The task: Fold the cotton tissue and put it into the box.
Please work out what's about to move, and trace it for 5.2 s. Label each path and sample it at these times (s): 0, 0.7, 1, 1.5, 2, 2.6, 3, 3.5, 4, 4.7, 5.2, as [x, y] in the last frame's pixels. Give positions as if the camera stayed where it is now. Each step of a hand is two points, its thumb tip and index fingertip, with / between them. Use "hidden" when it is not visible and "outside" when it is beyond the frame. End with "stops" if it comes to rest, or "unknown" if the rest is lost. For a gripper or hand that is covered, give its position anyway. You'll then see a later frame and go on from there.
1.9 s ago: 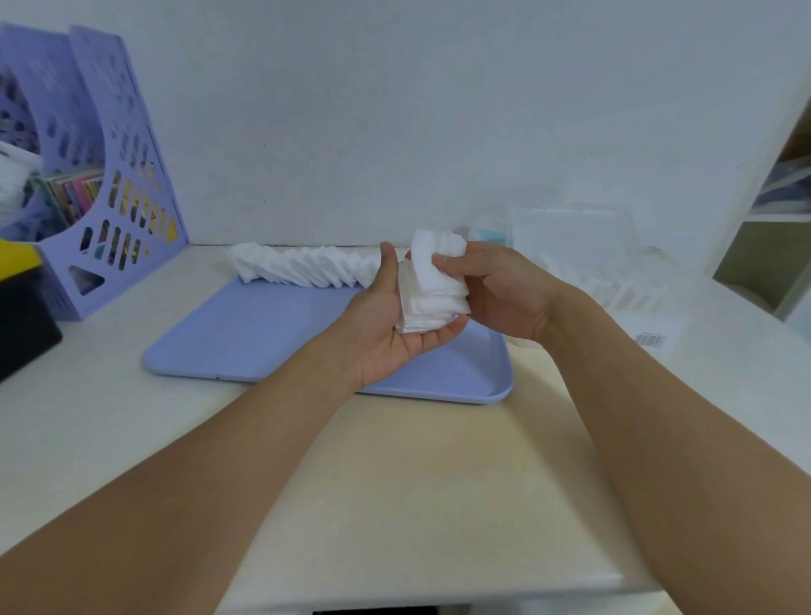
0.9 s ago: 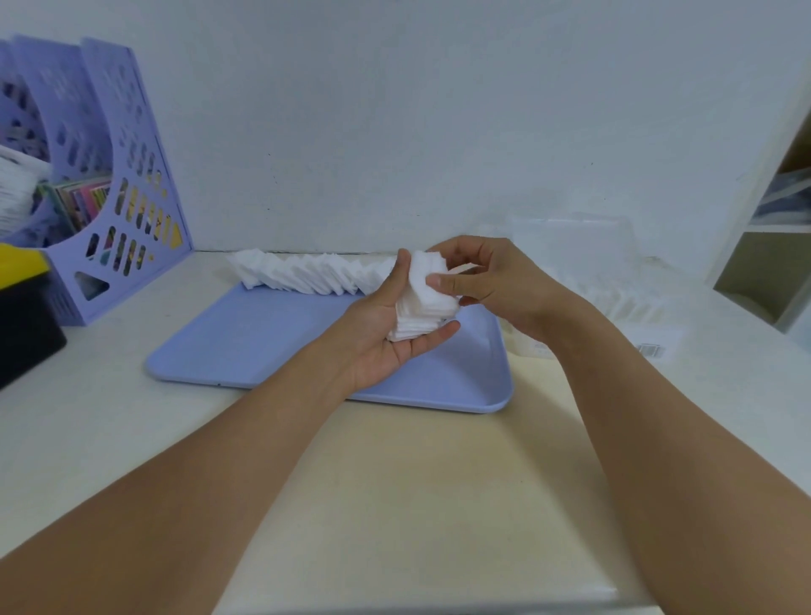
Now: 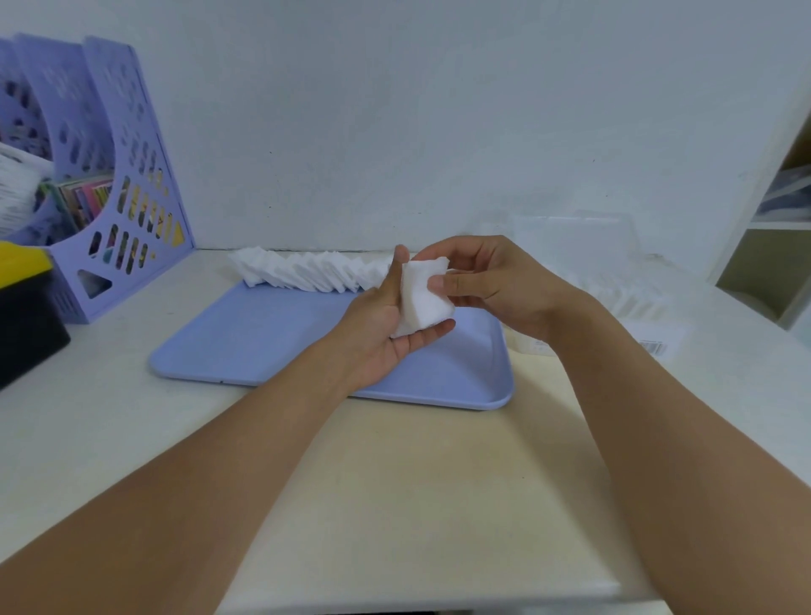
stack of white cotton tissues: [423, 294] [423, 286] [418, 284] [428, 280] [410, 308] [439, 273] [430, 275] [634, 303] [634, 316] hidden hidden
left hand: [405, 246]/[438, 272] [410, 235]/[450, 267] [398, 231]/[448, 260] [428, 267]/[446, 271] [443, 291]/[448, 280] [426, 283]/[438, 270] [417, 258]/[416, 246] [574, 324]/[550, 308] [568, 326]/[530, 340] [562, 332]/[537, 339] [271, 273]/[280, 237]
right hand: [434, 284]/[417, 264] [402, 333]/[394, 264] [396, 337]/[402, 273] [399, 335]/[393, 232] [398, 357]/[379, 262] [426, 267]/[426, 237] [414, 248]/[414, 253] [623, 282]/[626, 294] [617, 317]/[659, 304] [599, 314]/[640, 269] [367, 291]/[396, 239]

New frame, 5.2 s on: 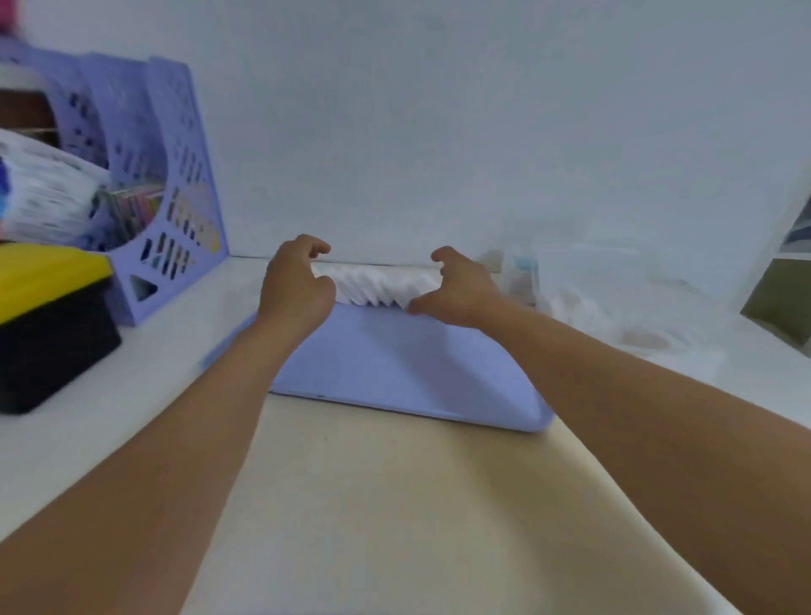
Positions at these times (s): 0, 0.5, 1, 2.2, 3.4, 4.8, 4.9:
stack of white cotton tissues: [403, 287] [362, 286] [410, 257] [481, 273] [480, 266] [455, 282] [456, 282]
left hand: [315, 286]/[323, 252] [327, 316]/[323, 270] [326, 320]/[326, 279] [476, 319]/[494, 309] [479, 310]/[485, 290] [437, 266]/[458, 275] [438, 269]/[458, 279]
right hand: [406, 308]/[432, 258] [366, 297]/[374, 276] [428, 275]/[421, 272] [487, 262]/[471, 250] [486, 261]/[474, 252] [460, 294]/[459, 302] [460, 296]/[461, 287]

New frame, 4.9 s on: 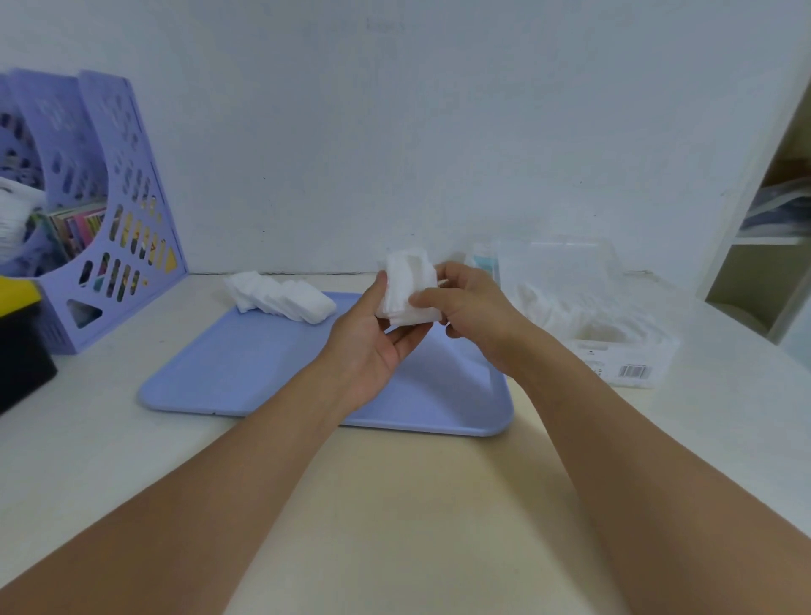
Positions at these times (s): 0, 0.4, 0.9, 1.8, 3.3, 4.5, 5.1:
stack of white cotton tissues: [409, 287] [412, 287] [408, 292] [414, 292] [407, 318] [442, 296] [571, 320]
left hand: [390, 274]/[413, 283] [395, 301]/[417, 296] [393, 280]/[421, 290] [397, 282]/[417, 285] [404, 292]/[406, 281] [434, 291]/[407, 260] [528, 369]/[541, 323]
right hand: [413, 300]/[417, 291] [419, 302]/[415, 271] [428, 297]/[428, 283] [430, 304]/[440, 294] [400, 252]/[405, 276] [418, 277]/[421, 300] [544, 302]/[583, 314]

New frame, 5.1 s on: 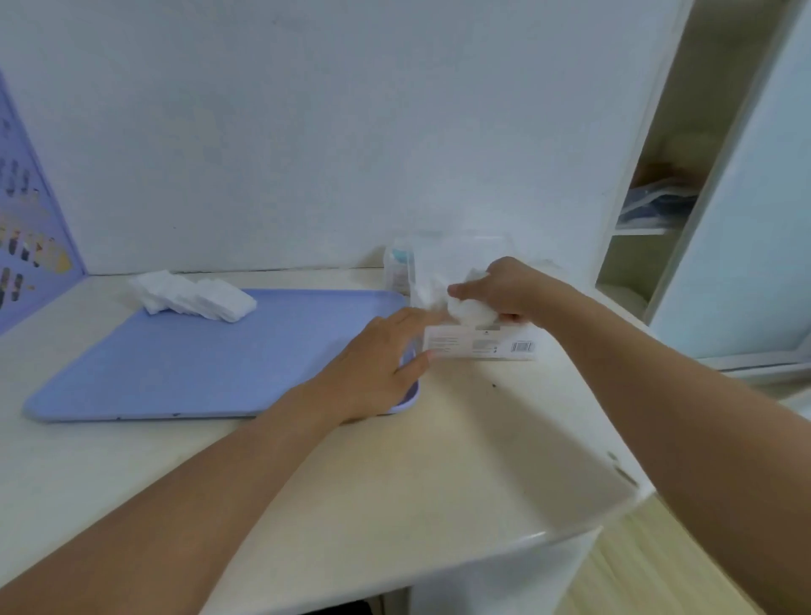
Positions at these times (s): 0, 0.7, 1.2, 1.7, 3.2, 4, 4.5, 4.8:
stack of white cotton tissues: [215, 299] [215, 299] [215, 299] [215, 299] [321, 285] [324, 262] [313, 284] [311, 288]
left hand: [433, 351]/[443, 309] [455, 363]/[458, 332] [452, 365]/[457, 322] [151, 307]/[150, 278] [293, 267]/[310, 270] [293, 275]/[300, 272] [282, 264]/[313, 268] [296, 276]/[308, 271]
right hand: [448, 290]/[481, 300] [454, 320]/[488, 287] [475, 320]/[476, 275] [222, 312]/[249, 277] [330, 295]/[323, 284] [346, 260]/[339, 268] [329, 292]/[332, 301] [325, 296]/[331, 306]

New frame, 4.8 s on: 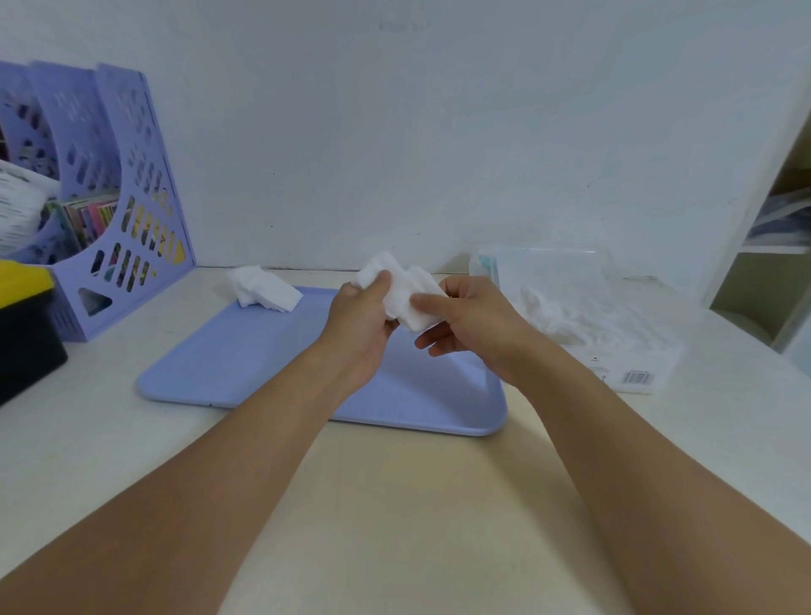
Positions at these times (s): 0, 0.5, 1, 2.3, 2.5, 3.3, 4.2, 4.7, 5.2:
stack of white cotton tissues: [403, 292] [408, 285] [413, 293] [420, 283] [422, 292] [429, 297] [424, 293] stops
left hand: [387, 278]/[399, 274] [406, 289]/[416, 277] [387, 259]/[414, 281] [435, 305]/[430, 281] [422, 306]/[433, 286] [420, 318]/[441, 289] [423, 308]/[437, 287] [423, 307]/[440, 293] [422, 308]/[439, 282]
right hand: [416, 300]/[420, 311] [421, 279]/[413, 288] [426, 293]/[423, 299] [437, 288]/[431, 283] [438, 294]/[433, 257] [447, 300]/[423, 275] [437, 294]/[423, 266] [441, 294]/[431, 257] [430, 296]/[423, 260]

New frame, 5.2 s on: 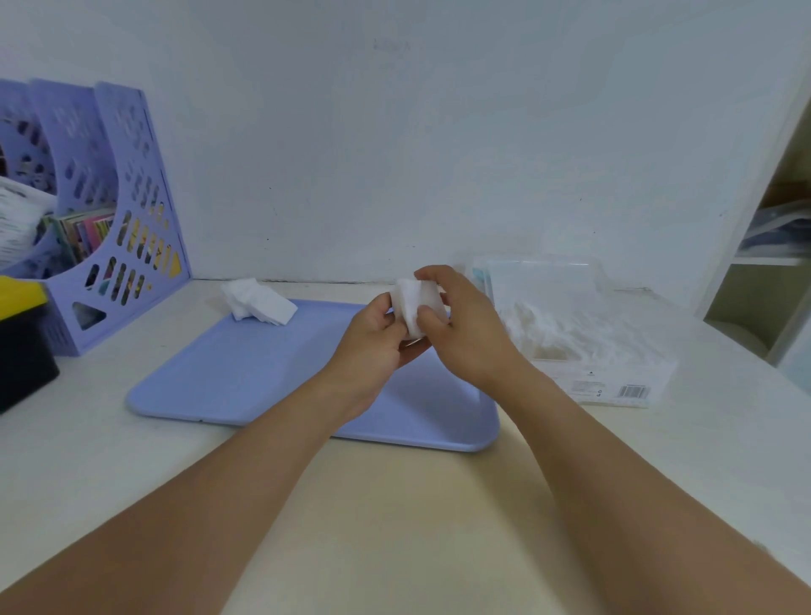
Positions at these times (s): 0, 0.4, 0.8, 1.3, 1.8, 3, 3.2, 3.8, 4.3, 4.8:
stack of white cotton tissues: [416, 307] [404, 309] [417, 311] [413, 311] [547, 347] hidden hidden hidden hidden hidden
stack of white cotton tissues: [258, 302] [258, 302] [258, 302] [258, 302] [258, 302] [258, 302] [258, 302] [246, 300] [328, 285] [428, 313]
left hand: [414, 322]/[432, 296] [401, 309]/[423, 298] [416, 314]/[429, 306] [405, 303]/[424, 288] [512, 384]/[519, 337] [504, 380]/[513, 335] [405, 287]/[402, 269] [236, 290]/[235, 267] [321, 284]/[325, 272] [408, 298]/[416, 293]
right hand: [423, 310]/[416, 274] [421, 293]/[430, 262] [411, 286]/[417, 259] [406, 298]/[405, 295] [531, 332]/[549, 318] [521, 360]/[549, 295] [455, 301]/[471, 241] [264, 307]/[262, 307] [306, 300]/[335, 264] [418, 311]/[429, 292]

